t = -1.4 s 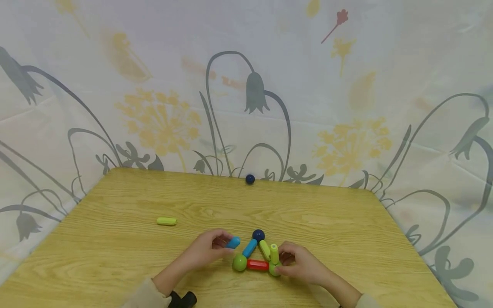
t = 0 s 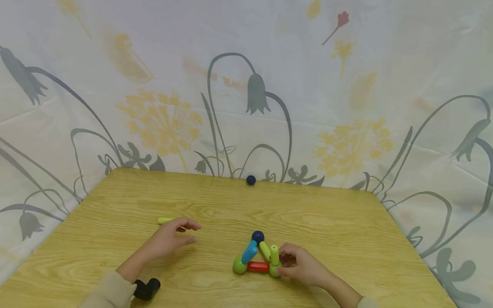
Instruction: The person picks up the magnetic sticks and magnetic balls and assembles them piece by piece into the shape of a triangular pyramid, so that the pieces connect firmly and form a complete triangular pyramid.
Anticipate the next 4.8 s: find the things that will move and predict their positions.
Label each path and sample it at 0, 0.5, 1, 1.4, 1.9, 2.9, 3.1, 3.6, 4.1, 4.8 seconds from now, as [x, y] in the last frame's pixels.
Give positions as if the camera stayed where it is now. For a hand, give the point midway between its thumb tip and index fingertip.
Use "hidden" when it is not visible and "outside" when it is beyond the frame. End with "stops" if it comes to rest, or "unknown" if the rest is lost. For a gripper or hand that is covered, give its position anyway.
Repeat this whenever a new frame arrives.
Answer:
triangular magnetic stick and ball frame: [258, 258] [258, 258] [257, 259] [257, 262] [254, 268] [255, 270] [255, 269] [256, 266] [256, 273] [255, 273]
light blue magnetic stick: [250, 252] [250, 252] [249, 254] [250, 263] [253, 273] [262, 275] [264, 273] [265, 267] [269, 272] [270, 274]
lime green magnetic stick: [166, 221] [167, 221] [174, 225] [191, 222] [224, 230] [246, 250] [247, 251] [246, 252] [246, 265] [245, 267]
left hand: [202, 231] [178, 221] [181, 224] [199, 220] [228, 228] [251, 248] [250, 249] [249, 251] [247, 270] [247, 274]
right hand: [275, 265] [275, 264] [276, 266] [275, 266] [273, 261] [268, 254] [265, 252] [268, 241] [269, 218] [256, 190]

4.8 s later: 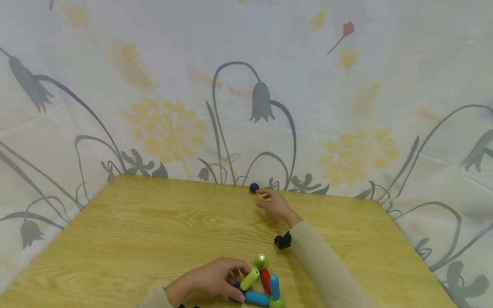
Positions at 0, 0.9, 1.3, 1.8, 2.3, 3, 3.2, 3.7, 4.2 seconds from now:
dark blue magnetic ball: [254, 188] [260, 204] [264, 223] [272, 242] [271, 269] stops
right hand: [259, 198] [260, 205] [264, 222] [272, 241] [272, 267] [267, 270] [267, 270] [267, 265] [267, 264]

